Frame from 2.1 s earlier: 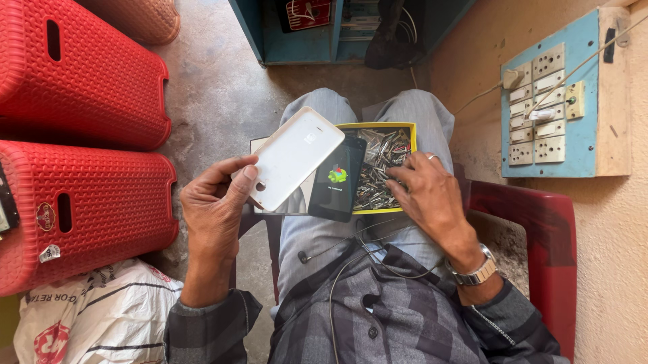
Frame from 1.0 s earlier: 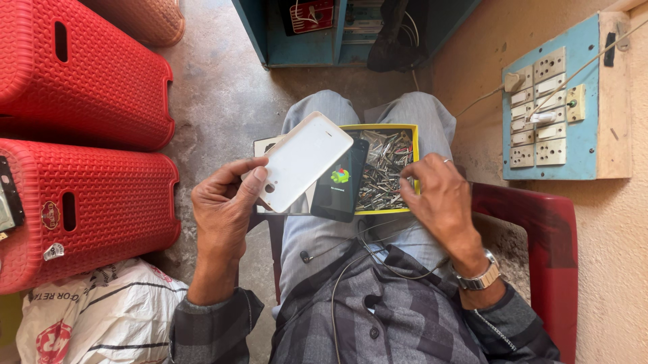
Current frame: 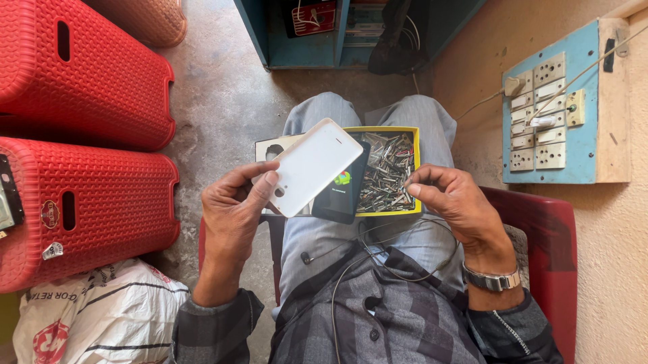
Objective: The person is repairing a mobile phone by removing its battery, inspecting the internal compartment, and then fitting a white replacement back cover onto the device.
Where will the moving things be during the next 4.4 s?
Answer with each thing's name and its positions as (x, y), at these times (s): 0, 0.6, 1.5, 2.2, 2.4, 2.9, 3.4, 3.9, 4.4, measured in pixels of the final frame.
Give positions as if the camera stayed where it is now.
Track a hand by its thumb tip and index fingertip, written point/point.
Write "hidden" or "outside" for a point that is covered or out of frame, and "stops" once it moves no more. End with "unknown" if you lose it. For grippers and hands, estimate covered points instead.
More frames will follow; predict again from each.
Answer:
white phone back cover: (312, 167) (339, 185) (345, 230) (341, 232) (341, 233) (343, 233) (342, 235) (333, 225) (348, 230)
tiny metal side button: (407, 186) (413, 179) (336, 201) (334, 201) (335, 202) (335, 201) hidden hidden hidden
left hand: (273, 177)/(274, 164) (300, 193)/(303, 180) (333, 215)/(338, 195) (329, 208)/(337, 197) (329, 212)/(336, 197) (329, 211)/(337, 199) (326, 209)/(328, 197) (329, 215)/(308, 189) (320, 207)/(310, 184)
right hand: (411, 189)/(407, 187) (422, 185)/(423, 177) (341, 212)/(349, 205) (338, 209)/(349, 202) (338, 209)/(349, 203) (338, 209)/(350, 200) (339, 208)/(345, 196) (337, 209)/(346, 198) (347, 207)/(344, 195)

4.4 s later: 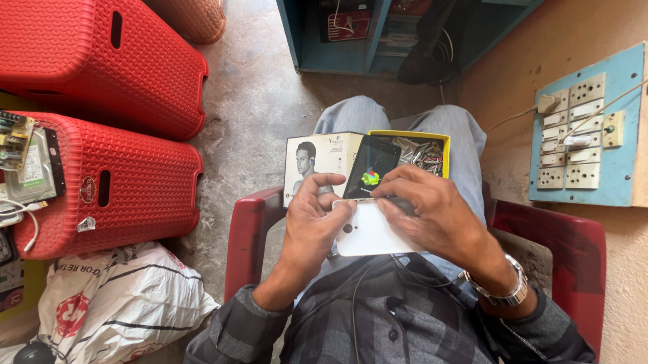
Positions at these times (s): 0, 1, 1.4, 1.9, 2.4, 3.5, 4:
white phone back cover: (379, 229) (322, 166) (329, 166) (344, 174) (345, 169) (355, 179) (354, 185)
black smartphone: (372, 170) (372, 170) (373, 179) (475, 158) (479, 176) (404, 198) (382, 243)
left hand: (352, 204)/(343, 182) (277, 159)/(264, 138) (285, 160)/(276, 140) (299, 167)/(303, 155) (294, 160)/(311, 155) (304, 168)/(323, 167) (315, 172)/(335, 172)
right hand: (380, 206)/(378, 194) (372, 191)/(420, 145) (383, 187)/(399, 154) (491, 155)/(472, 145) (520, 188)/(447, 165) (384, 216)/(429, 177) (416, 189)/(414, 168)

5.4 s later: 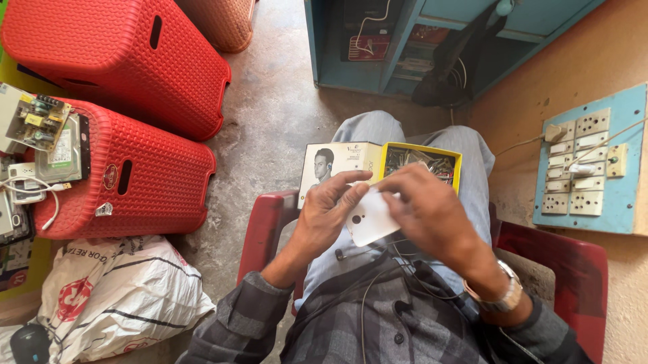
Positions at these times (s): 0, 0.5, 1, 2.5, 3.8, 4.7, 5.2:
white phone back cover: (375, 215) (380, 216) (379, 212) (378, 232) (394, 211) (363, 187) (345, 218)
black smartphone: (407, 244) (407, 244) (407, 244) (407, 244) (407, 244) (466, 205) (406, 210)
left hand: (364, 189)/(372, 178) (373, 201)/(377, 194) (372, 207)/(373, 195) (361, 215)/(385, 194) (352, 193)/(366, 180) (316, 164)/(333, 156) (343, 182)/(361, 178)
right hand: (385, 200)/(384, 189) (378, 197)/(377, 188) (388, 204)/(389, 195) (370, 214)/(378, 201) (442, 186)/(447, 171) (443, 230)/(472, 196) (417, 255)/(410, 202)

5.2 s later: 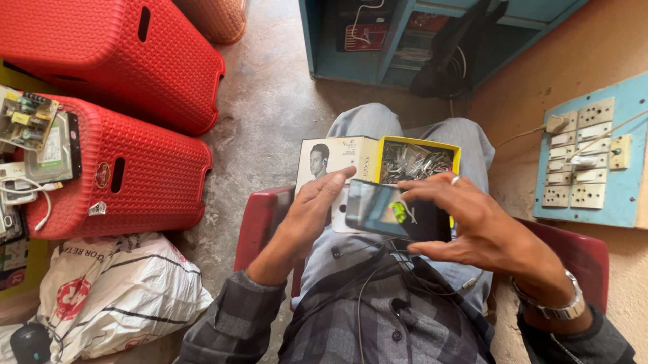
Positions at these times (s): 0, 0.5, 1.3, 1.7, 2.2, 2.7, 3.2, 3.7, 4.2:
white phone back cover: (340, 214) (369, 195) (387, 206) (396, 212) (397, 217) stops
black smartphone: (398, 211) (384, 221) (387, 221) (394, 228) (396, 232) stops
left hand: (337, 178)/(356, 173) (344, 182)/(364, 180) (360, 201)/(372, 183) (369, 220)/(372, 208) (369, 231)/(365, 211) (369, 231)/(363, 216) (367, 234)/(372, 217) (367, 231)/(367, 211) (368, 232)/(360, 218)
right hand: (414, 252)/(406, 198) (403, 262)/(394, 218) (429, 218)/(414, 200) (433, 227)/(421, 214) (437, 234)/(426, 216) stops

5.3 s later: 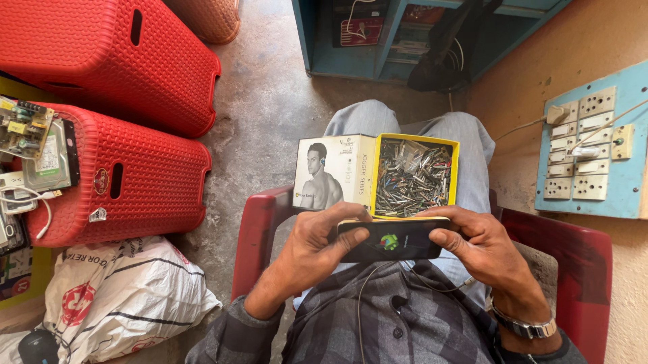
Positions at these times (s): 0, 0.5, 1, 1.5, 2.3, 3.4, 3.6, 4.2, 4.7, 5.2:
black smartphone: (393, 241) (395, 238) (396, 238) (394, 239) (405, 235) (404, 233) (404, 235) (404, 240) stops
left hand: (367, 235)/(367, 217) (366, 232)/(359, 215) (367, 232)/(358, 219) (366, 236)/(369, 219) (373, 243)/(373, 210) (376, 236)/(367, 215) (376, 238)/(371, 221) (377, 239)/(379, 219) (379, 241)/(384, 224) (381, 238)/(384, 218)
right hand: (434, 235)/(420, 220) (436, 231)/(422, 216) (438, 233)/(424, 217) (434, 235)/(419, 219) (442, 238)/(433, 221) (441, 235)/(430, 217) (439, 237)/(427, 220) (441, 240)/(427, 225) stops

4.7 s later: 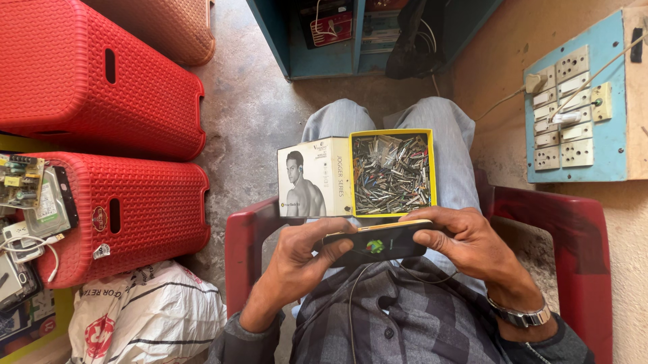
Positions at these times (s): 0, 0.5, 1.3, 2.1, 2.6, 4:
black smartphone: (379, 244) (380, 244) (410, 237) (408, 235) (406, 229) (397, 229)
left hand: (350, 246)/(352, 229) (352, 244)/(352, 223) (406, 337)/(451, 312) (395, 269)/(394, 202) (393, 266)/(382, 194) (401, 268)/(386, 197)
right hand: (417, 238)/(403, 225) (416, 238)/(404, 225) (452, 228)/(434, 220) (441, 219)/(421, 213) (459, 252)/(418, 197) (435, 237)/(419, 201)

